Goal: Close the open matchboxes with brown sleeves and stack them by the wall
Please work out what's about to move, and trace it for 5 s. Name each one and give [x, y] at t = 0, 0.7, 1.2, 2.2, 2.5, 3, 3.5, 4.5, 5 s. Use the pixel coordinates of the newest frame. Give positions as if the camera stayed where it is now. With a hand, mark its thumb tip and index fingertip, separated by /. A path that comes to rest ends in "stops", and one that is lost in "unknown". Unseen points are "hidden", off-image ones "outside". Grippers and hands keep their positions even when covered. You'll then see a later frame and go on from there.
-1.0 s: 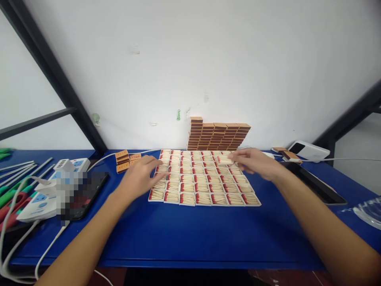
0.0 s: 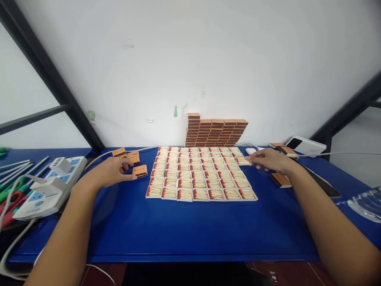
brown matchbox sleeve: [140, 169] [141, 168] [183, 173] [241, 114] [206, 115] stops
white tray of matches: hidden hidden [171, 178] [176, 174] [176, 174] [177, 178] [183, 178] [248, 165] [250, 170]
left hand: [139, 178]/[131, 171] [144, 173]/[139, 170] [182, 179]/[180, 171] [178, 180]/[176, 169] [179, 181]/[176, 170] [182, 184]/[179, 172] [185, 186]/[184, 173] [137, 179]/[131, 170] [135, 180]/[131, 176]
right hand: [241, 160]/[250, 164] [245, 158]/[248, 161] [185, 183]/[183, 179] [242, 114]/[248, 123] [211, 114]/[214, 121] [210, 117]/[211, 122] [187, 168]/[191, 173] [250, 166]/[258, 171] [245, 168]/[260, 172]

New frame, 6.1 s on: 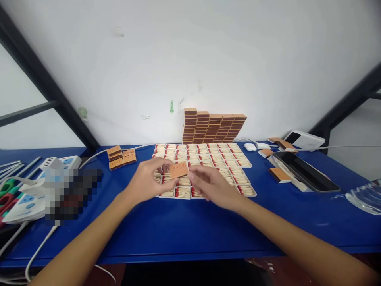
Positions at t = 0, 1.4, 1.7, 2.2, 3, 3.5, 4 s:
brown matchbox sleeve: [179, 169] [229, 115] [234, 109] [214, 111] stops
white tray of matches: hidden [175, 173] [174, 173] [174, 174] [184, 180] [220, 170] [250, 168]
left hand: [174, 177]/[173, 168] [177, 180]/[175, 169] [175, 180]/[174, 169] [177, 181]/[175, 170] [186, 192]/[184, 168] [185, 191]/[184, 169] [121, 148]/[116, 147]
right hand: [187, 174]/[187, 180] [231, 114]/[236, 123] [238, 109]/[242, 116] [217, 113]/[221, 117] [187, 179]/[190, 183] [226, 169]/[228, 176] [252, 167]/[257, 172]

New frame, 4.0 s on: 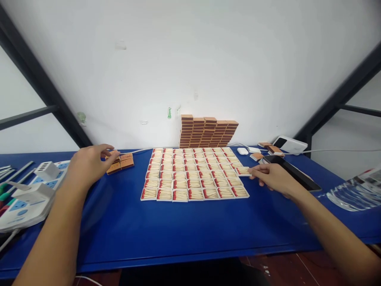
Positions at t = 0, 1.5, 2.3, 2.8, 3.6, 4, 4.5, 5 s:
brown matchbox sleeve: [113, 154] [138, 152] [178, 166] [191, 163] [233, 120] [223, 118] stops
brown matchbox sleeve: hidden [140, 157] [166, 172] [168, 173] [164, 170] [165, 170] stops
white tray of matches: hidden hidden hidden [181, 168] [176, 165] [175, 165] [176, 165] [158, 165]
left hand: [121, 152]/[115, 151] [146, 159]/[141, 153] [176, 173]/[174, 165] [181, 177]/[178, 169] [171, 171]/[169, 164] [171, 171]/[170, 164] [173, 171]/[170, 164] [163, 167]/[162, 160]
right hand: [245, 170]/[250, 175] [216, 146]/[216, 150] [191, 163]/[189, 167] [194, 160]/[197, 169] [234, 118]/[237, 126] [227, 119]/[230, 120] [227, 121]/[229, 122] [170, 188]/[169, 189]

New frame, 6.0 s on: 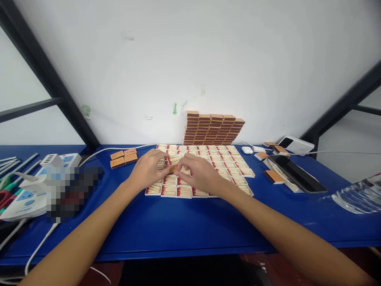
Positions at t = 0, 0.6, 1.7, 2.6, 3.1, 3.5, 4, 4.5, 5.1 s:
brown matchbox sleeve: [173, 168] [171, 169] [184, 169] [222, 136] [243, 115] stops
white tray of matches: [173, 160] [240, 166] [253, 179] stops
white tray of matches: hidden hidden hidden [179, 168] [178, 168] [178, 169] [180, 170] [194, 183] [268, 192]
left hand: [172, 166]/[170, 159] [171, 173]/[166, 166] [181, 175]/[179, 167] [181, 174]/[179, 163] [179, 174]/[178, 164] [180, 175]/[178, 165] [182, 176]/[180, 165] [195, 192]/[196, 175] [174, 165]/[172, 159]
right hand: [178, 172]/[179, 172] [239, 170]/[238, 162] [210, 166]/[208, 164] [225, 136]/[228, 142] [248, 114]/[250, 121] [245, 117]/[247, 120] [249, 118]/[247, 122] [199, 189]/[193, 178] [271, 198]/[269, 187]

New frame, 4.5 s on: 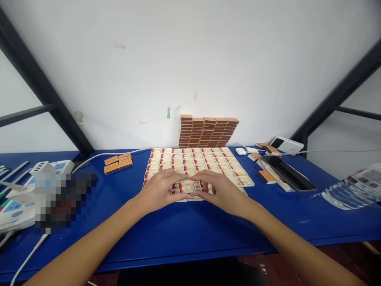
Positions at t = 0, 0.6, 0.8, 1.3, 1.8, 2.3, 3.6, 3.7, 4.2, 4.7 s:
brown matchbox sleeve: [124, 156] [124, 156] [124, 156] [124, 156] [125, 158] [130, 161] [164, 169] [164, 169] [170, 164] [183, 171]
brown matchbox sleeve: [126, 163] [126, 163] [126, 163] [126, 163] [128, 164] [134, 166] [164, 181] stops
white tray of matches: [187, 187] [260, 193] [254, 193] stops
left hand: [189, 196]/[190, 179] [168, 169]/[167, 163] [145, 156]/[141, 153] [128, 162]/[118, 153] [131, 168]/[126, 157] [137, 170]/[132, 163] [164, 173]/[162, 169] [164, 173]/[161, 170] [168, 170]/[164, 165] [181, 179]/[178, 169]
right hand: [194, 192]/[187, 181] [265, 199]/[263, 188] [259, 197]/[256, 187] [260, 192]/[259, 183] [247, 180]/[244, 176] [203, 156]/[204, 157] [199, 168]/[199, 172] [199, 168]/[199, 172] [197, 159]/[198, 157] [187, 169]/[191, 177]

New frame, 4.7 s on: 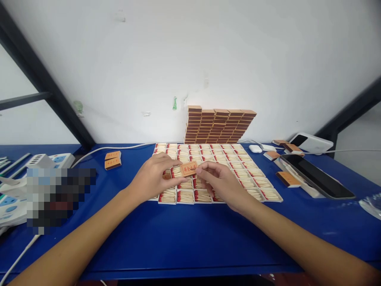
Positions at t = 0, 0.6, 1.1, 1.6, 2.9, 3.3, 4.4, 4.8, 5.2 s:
brown matchbox sleeve: [189, 168] [206, 152] [205, 151] [200, 165] [202, 168] stops
brown matchbox sleeve: [168, 179] [168, 179] [168, 179] [167, 179] [185, 167] [190, 170] [204, 156] [202, 159] [201, 164]
white tray of matches: [177, 171] [143, 153] [148, 151] stops
white tray of matches: hidden hidden hidden hidden hidden [177, 174] [144, 158] stops
left hand: [187, 178]/[184, 166] [148, 154]/[148, 151] [148, 150]/[149, 146] [166, 188]/[163, 179] [185, 175]/[184, 164] [186, 180]/[183, 166] [148, 161]/[144, 155] [149, 159]/[147, 152] [139, 152]/[135, 146]
right hand: [195, 167]/[199, 175] [209, 153]/[213, 160] [209, 153]/[212, 159] [203, 163]/[209, 165] [204, 160]/[203, 161] [199, 163]/[201, 174] [209, 154]/[215, 165] [205, 156]/[210, 165] [205, 158]/[208, 155]

